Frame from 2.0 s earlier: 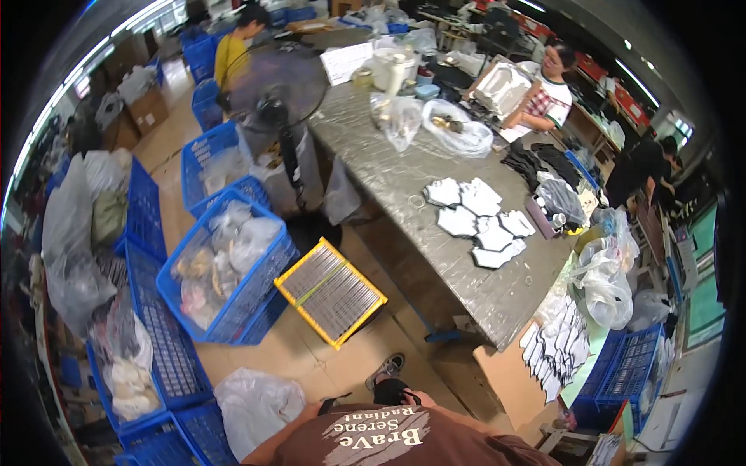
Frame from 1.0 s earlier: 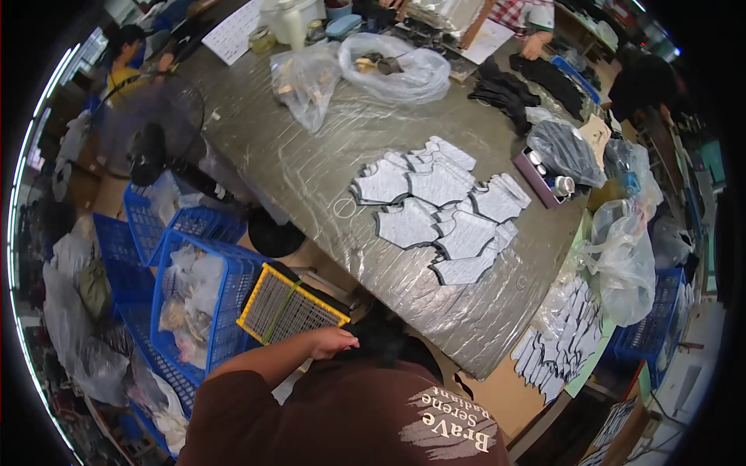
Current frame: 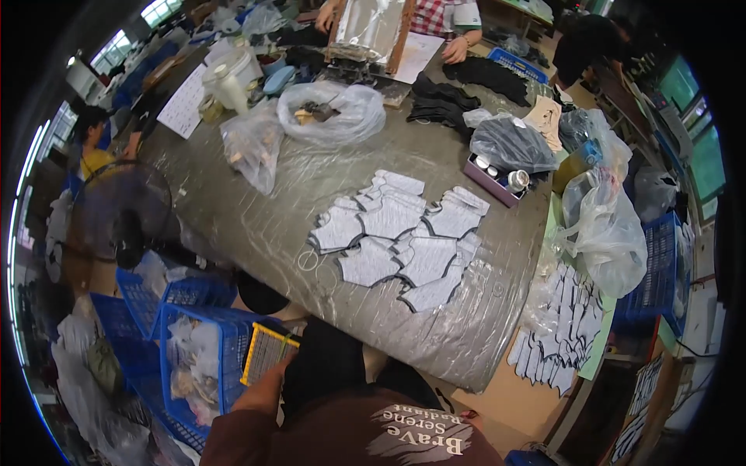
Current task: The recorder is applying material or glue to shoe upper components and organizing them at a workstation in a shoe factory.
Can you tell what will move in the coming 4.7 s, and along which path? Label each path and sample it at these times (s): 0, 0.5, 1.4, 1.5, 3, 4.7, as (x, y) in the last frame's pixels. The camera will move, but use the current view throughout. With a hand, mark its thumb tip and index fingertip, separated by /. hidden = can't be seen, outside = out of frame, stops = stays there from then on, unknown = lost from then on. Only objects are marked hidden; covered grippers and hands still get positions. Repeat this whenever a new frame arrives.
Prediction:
yellow-rimmed crate: (269, 354) (257, 330) hidden hidden hidden hidden
left hand: (302, 344)/(305, 340) (276, 313)/(278, 310) (308, 287)/(311, 286) (310, 287)/(313, 285) (310, 264)/(313, 262) (96, 364)/(95, 374)
right hand: (460, 414)/(460, 415) (397, 393)/(401, 387) (463, 392)/(459, 371) (464, 391)/(460, 370) (455, 336)/(472, 347) unknown

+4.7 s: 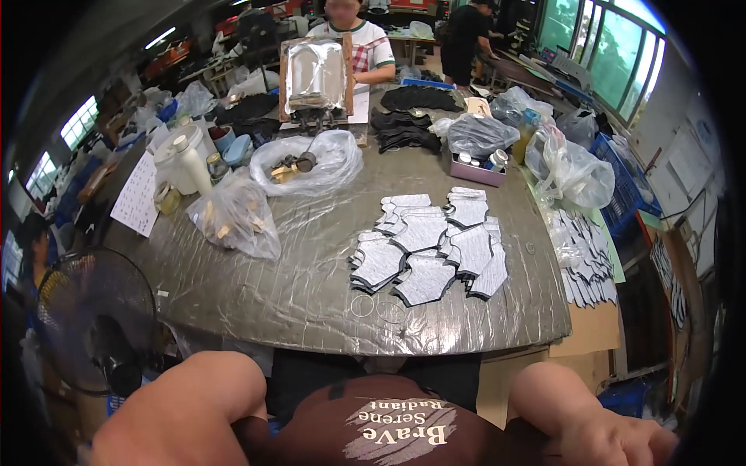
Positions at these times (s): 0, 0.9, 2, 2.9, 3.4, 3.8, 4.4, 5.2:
large open plastic bag: (307, 164) (307, 164) (302, 161) (278, 232) (263, 233) (222, 243) (238, 232) (238, 232)
clear zip bag of tan strips: (234, 217) (234, 217) (234, 217) (207, 222) (206, 225) (170, 256) stops
banded bundle of tan strips: (282, 172) (282, 172) (282, 172) (282, 172) (282, 172) (282, 172) (232, 240) (234, 243)
white rubber band: (362, 305) (372, 307) hidden hidden (259, 297) stops

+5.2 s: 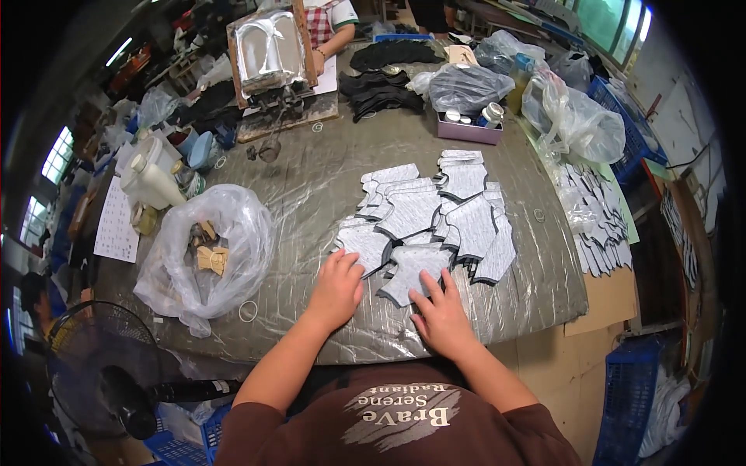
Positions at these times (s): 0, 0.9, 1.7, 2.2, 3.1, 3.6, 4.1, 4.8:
banded bundle of tan strips: (212, 259) (212, 259) (212, 259) (212, 259) (231, 255) (262, 268) (264, 262) (276, 252)
grey fabric shoe piece: (364, 246) (334, 251) (361, 297) (340, 299) (312, 316) stops
stack of grey fabric shoe pieces: (414, 271) (392, 294) (358, 269) stops
left hand: (359, 287)/(360, 270) (338, 290)/(325, 274) (340, 312)/(338, 305) (330, 296)/(322, 286) (231, 277)/(218, 256) (260, 286)/(254, 264) (263, 283)/(257, 265) (279, 270)/(270, 251)
right hand: (416, 317)/(414, 294) (413, 315)/(428, 287) (403, 312)/(412, 298) (386, 317)/(383, 304) (297, 289)/(287, 277) (278, 273)/(281, 258) (266, 264)/(278, 255) (278, 242)/(287, 243)

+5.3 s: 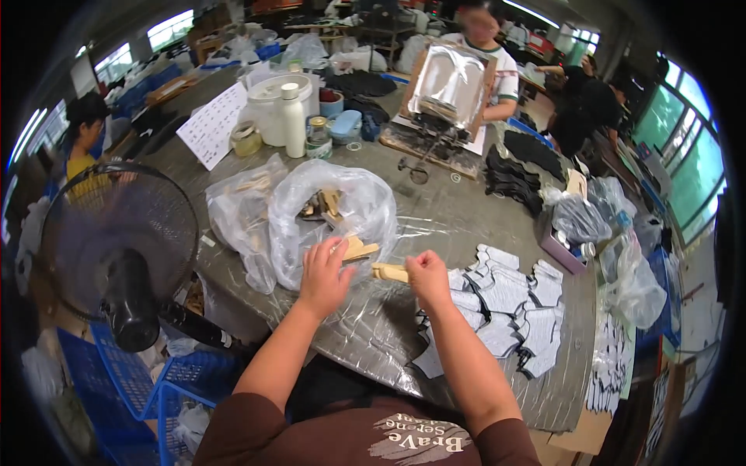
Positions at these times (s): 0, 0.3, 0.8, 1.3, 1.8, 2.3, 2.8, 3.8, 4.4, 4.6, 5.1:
small stack of tan and grey strips: (392, 273) (373, 307) (353, 311) (359, 311) (351, 306) (349, 309) (348, 313) (390, 340) (426, 371) (425, 370) (433, 353)
left hand: (349, 272)/(348, 248) (360, 315)/(373, 301) (349, 321)/(356, 307) (355, 320)/(357, 315) (347, 315)/(347, 290) (333, 306)/(341, 299) (329, 308)/(345, 297) (396, 329)/(402, 317) (426, 381)/(436, 363) (429, 384)/(438, 369) (430, 352)/(435, 350)
right hand: (407, 260)/(413, 267) (377, 292)/(381, 301) (363, 314)/(364, 306) (364, 314)/(362, 308) (364, 322)/(360, 304) (366, 323)/(359, 302) (368, 322)/(359, 307) (406, 387)/(424, 360) (438, 377)/(436, 374) (438, 378)/(435, 375) (443, 358)/(439, 361)

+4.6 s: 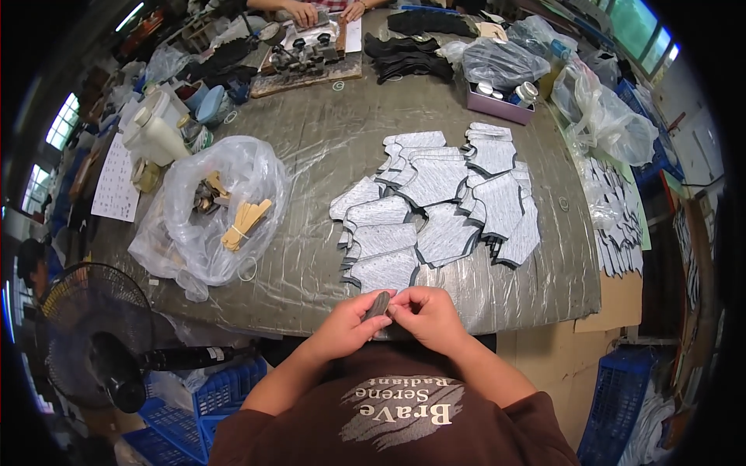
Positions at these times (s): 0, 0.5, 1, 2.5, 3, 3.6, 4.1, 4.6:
small stack of tan and grey strips: (377, 306) (370, 286) (423, 316) (333, 287) (328, 281) (306, 281) (297, 280) (331, 280)
single grey adhesive strip: hidden hidden hidden hidden hidden (350, 268) (341, 263) (376, 278)
grey fabric shoe piece: (386, 271) (386, 271) (386, 271) (386, 271) (386, 271) (386, 271) (386, 271) (380, 303)
open brown cardboard box: hidden hidden hidden hidden (560, 343) (552, 364) stops
left hand: (387, 320)/(395, 298) (366, 286)/(375, 280) (427, 320)/(443, 313) (348, 286)/(348, 285) (345, 282)/(341, 280) (327, 279)/(324, 277) (318, 280)/(314, 277) (347, 286)/(344, 280)
right hand: (393, 310)/(391, 308) (386, 287)/(383, 292) (433, 315)/(431, 319) (571, 308)/(567, 308) (543, 365)/(536, 369) (534, 344)/(532, 339) (481, 319)/(483, 308) (398, 333)/(393, 312)

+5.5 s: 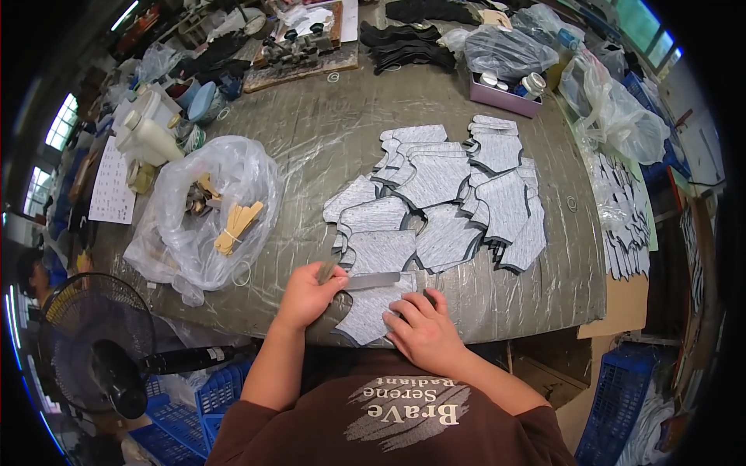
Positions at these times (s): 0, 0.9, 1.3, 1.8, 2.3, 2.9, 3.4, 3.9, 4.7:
small stack of tan and grey strips: (325, 273) (338, 275) (344, 275) (335, 284) (322, 275) (335, 261) (341, 284) (384, 292) (380, 300)
single grey adhesive strip: (373, 281) (377, 284) (379, 282) (384, 284) (380, 271) (381, 278) (524, 258) (501, 197) (544, 247)
grey fabric shoe piece: (372, 310) (372, 309) (372, 309) (378, 309) (377, 299) (381, 304) (518, 280) (498, 221) (541, 271)
left hand: (345, 282)/(344, 281) (352, 284)/(350, 284) (354, 282)/(350, 280) (352, 286)/(349, 283) (348, 278)/(343, 270) (351, 266)/(350, 272) (357, 278)/(351, 269) (390, 301)/(390, 288) (390, 316)/(395, 287)
right hand: (393, 337)/(390, 319) (392, 336)/(390, 319) (393, 335)/(391, 320) (407, 312)/(420, 288) (407, 288)/(421, 269) (415, 284)/(420, 278) (545, 265)/(547, 263) (529, 208)/(530, 209) (396, 305)/(395, 304)

